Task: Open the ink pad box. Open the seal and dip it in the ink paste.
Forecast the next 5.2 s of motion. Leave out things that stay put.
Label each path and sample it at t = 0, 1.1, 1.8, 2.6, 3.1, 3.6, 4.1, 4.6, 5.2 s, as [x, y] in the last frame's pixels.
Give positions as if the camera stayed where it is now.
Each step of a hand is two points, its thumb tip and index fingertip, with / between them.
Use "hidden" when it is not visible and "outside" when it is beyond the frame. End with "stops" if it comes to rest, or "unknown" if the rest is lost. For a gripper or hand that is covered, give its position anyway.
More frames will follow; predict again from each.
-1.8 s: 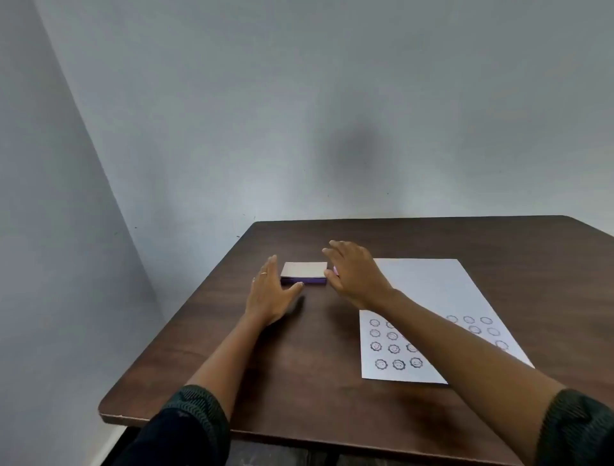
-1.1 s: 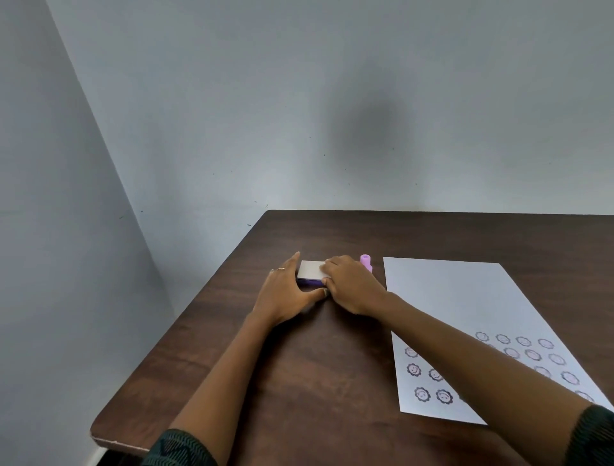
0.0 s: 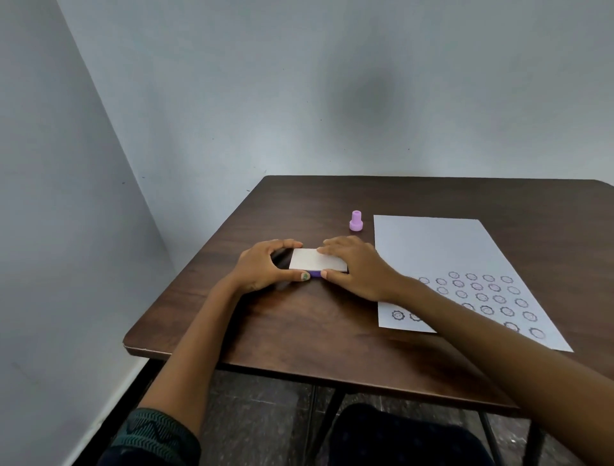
purple ink pad box with white lid: [317, 262] [318, 256] [318, 253] [317, 255] [326, 247] stops
small pink stamp: [356, 220] [356, 220] [356, 220] [353, 221] [355, 219] [361, 245] [386, 211] [388, 209] [399, 200]
pink stamp cap with yellow smiley: [356, 229] hidden hidden [353, 229] [354, 227] [360, 254] [379, 216] [382, 211] [375, 209]
left hand: [308, 275]/[302, 243] [310, 273]/[303, 241] [309, 271]/[300, 235] [310, 269]/[300, 236] [299, 247]/[291, 233] [316, 241]/[314, 224] [373, 202]/[372, 198] [383, 219]/[376, 203] [372, 205]/[371, 203]
right hand: [322, 269]/[317, 246] [334, 228]/[339, 244] [350, 225]/[349, 217] [359, 216]/[355, 215] [353, 213]/[353, 206] [357, 242]/[354, 233] [388, 208]/[383, 203] [392, 208]/[387, 202] [402, 199]/[399, 189]

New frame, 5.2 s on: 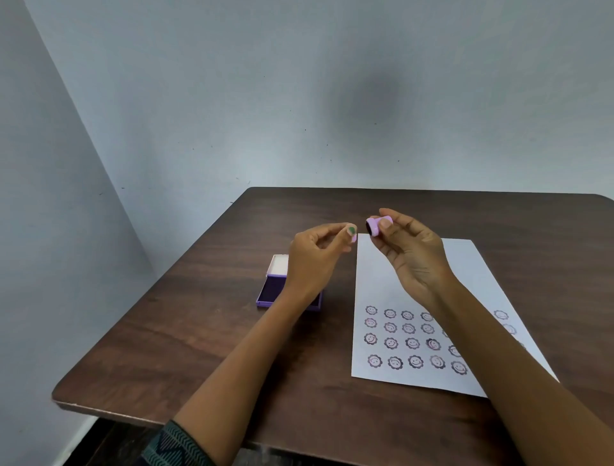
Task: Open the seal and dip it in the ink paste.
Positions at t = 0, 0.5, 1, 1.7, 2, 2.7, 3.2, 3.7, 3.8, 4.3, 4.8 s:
purple ink pad box with white lid: [278, 284] [278, 284] [278, 284] [271, 292] [265, 299] [269, 301] [281, 279] [279, 280] [283, 278] stops
small pink stamp: [378, 225] [381, 229] [378, 234] [292, 275] [269, 283] [268, 286] stops
pink stamp cap with yellow smiley: [352, 234] [339, 275] stops
left hand: [349, 229]/[349, 226] [352, 264]/[353, 260] [306, 238]/[311, 233] [277, 311]/[277, 253] [275, 312]/[277, 256] [277, 310]/[276, 257] [277, 309]/[277, 258] stops
right hand: [382, 223]/[380, 212] [382, 225]/[385, 214] [375, 229]/[382, 219] [289, 275]/[292, 258] [265, 280]/[268, 269] [266, 280]/[264, 271] [264, 286]/[265, 282] stops

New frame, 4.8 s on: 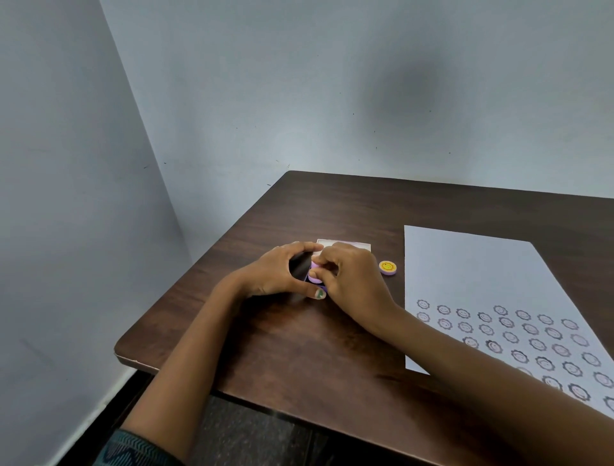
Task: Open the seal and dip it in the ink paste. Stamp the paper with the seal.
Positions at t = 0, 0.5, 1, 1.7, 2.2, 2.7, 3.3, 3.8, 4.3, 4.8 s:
small pink stamp: [316, 272] [315, 274] [313, 275] [325, 242] [348, 220] [430, 222] [509, 262] [488, 292] [492, 294] [489, 299]
left hand: [324, 294]/[326, 247] [323, 294]/[326, 247] [323, 296]/[326, 248] [325, 295]/[328, 242] [326, 295]/[327, 244] [323, 250]/[321, 231] [476, 297]/[451, 243] [494, 346]/[483, 272] [493, 344]/[476, 273] [491, 346]/[475, 274]
right hand: [314, 265]/[315, 263] [315, 269]/[316, 267] [315, 270]/[318, 274] [331, 234]/[334, 230] [359, 220]/[345, 213] [448, 222]/[437, 211] [518, 263]/[510, 247] [488, 291]/[481, 277] [496, 293]/[482, 277] [490, 298]/[480, 283]

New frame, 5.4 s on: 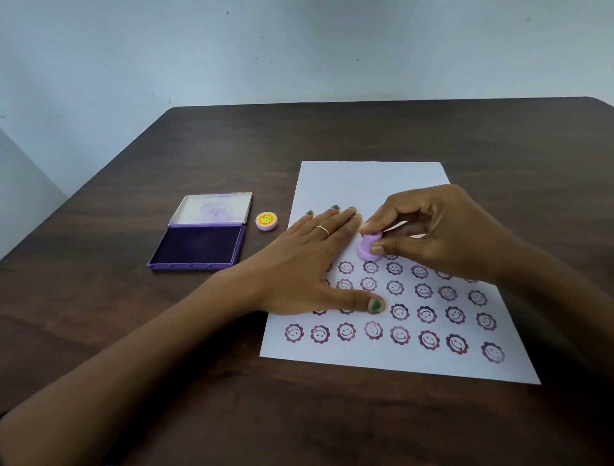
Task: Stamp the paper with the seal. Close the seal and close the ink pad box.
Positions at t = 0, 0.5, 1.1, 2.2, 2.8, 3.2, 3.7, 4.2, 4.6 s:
small pink stamp: [369, 246] [368, 248] [369, 249] [373, 239] [395, 145] [358, 149] [372, 144] [372, 146] [325, 165]
pink stamp cap with yellow smiley: [267, 221] [267, 221] [267, 221] [267, 221] [267, 221] [267, 221] [269, 215] [303, 168] [313, 169]
left hand: [371, 297]/[365, 209] [371, 298]/[367, 209] [370, 299]/[365, 212] [374, 299]/[363, 211] [342, 228]/[328, 154] [289, 219]/[284, 187] [279, 209]/[284, 202] [306, 165]/[309, 157] [307, 165]/[315, 156]
right hand: [370, 245]/[361, 229] [366, 248]/[361, 234] [366, 248]/[363, 233] [374, 239]/[371, 217] [406, 141]/[413, 130] [367, 146]/[375, 136] [378, 140]/[389, 131] [381, 143]/[385, 135] [338, 163]/[338, 149]

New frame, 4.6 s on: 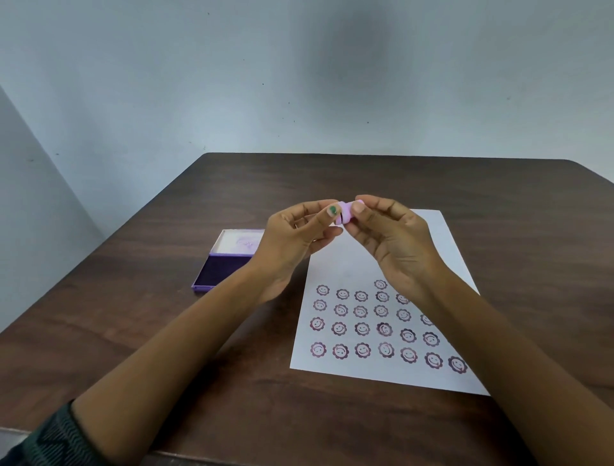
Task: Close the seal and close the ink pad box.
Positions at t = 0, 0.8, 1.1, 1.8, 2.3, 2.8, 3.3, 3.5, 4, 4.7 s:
purple ink pad box with white lid: [230, 260] [230, 260] [230, 260] [230, 260] [230, 260] [230, 260] [234, 261] [233, 262] [232, 260] [214, 271]
small pink stamp: [350, 211] [348, 216] [350, 212] [340, 234] [309, 236] [303, 235] stops
pink stamp cap with yellow smiley: [338, 213] [335, 217] [339, 218] [331, 240] [301, 245] stops
left hand: [335, 210]/[339, 203] [337, 218]/[338, 208] [341, 220]/[336, 204] [247, 254]/[241, 219] [247, 298]/[233, 215] [249, 296]/[234, 217] [241, 292]/[223, 216] [243, 292]/[223, 217] [242, 290]/[221, 217] [239, 291]/[236, 247]
right hand: [357, 209]/[357, 198] [351, 212]/[353, 204] [350, 212]/[357, 197] [334, 229]/[343, 213] [303, 231]/[306, 221] [283, 222]/[292, 202] [256, 222]/[259, 224] [252, 224]/[254, 227] [250, 221]/[253, 224] [232, 243]/[232, 244]

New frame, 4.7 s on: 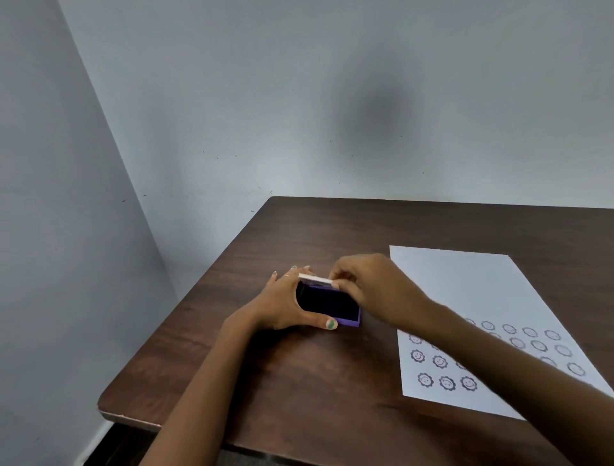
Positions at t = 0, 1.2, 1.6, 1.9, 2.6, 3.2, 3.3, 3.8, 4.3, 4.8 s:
purple ink pad box with white lid: [327, 301] [330, 303] [333, 305] [335, 304] [337, 293] [327, 249] [327, 249] [322, 251] stops
small pink stamp: [382, 273] [382, 273] [382, 273] [382, 273] [382, 273] [382, 273] [382, 273] [378, 272] [373, 271] [364, 246]
left hand: [335, 321]/[324, 281] [323, 319]/[322, 277] [310, 320]/[315, 280] [315, 319]/[317, 281] [322, 299]/[332, 270] [323, 260]/[322, 236] [320, 266]/[319, 237] [326, 263]/[317, 233] [337, 261]/[326, 229] [344, 261]/[326, 237]
right hand: [335, 277]/[332, 279] [342, 316]/[341, 294] [347, 318]/[344, 283] [349, 314]/[347, 286] [351, 309]/[341, 302] [341, 263]/[327, 249] [354, 258]/[331, 245] [356, 239]/[354, 230] [373, 255]/[367, 261] [364, 237]/[364, 235]

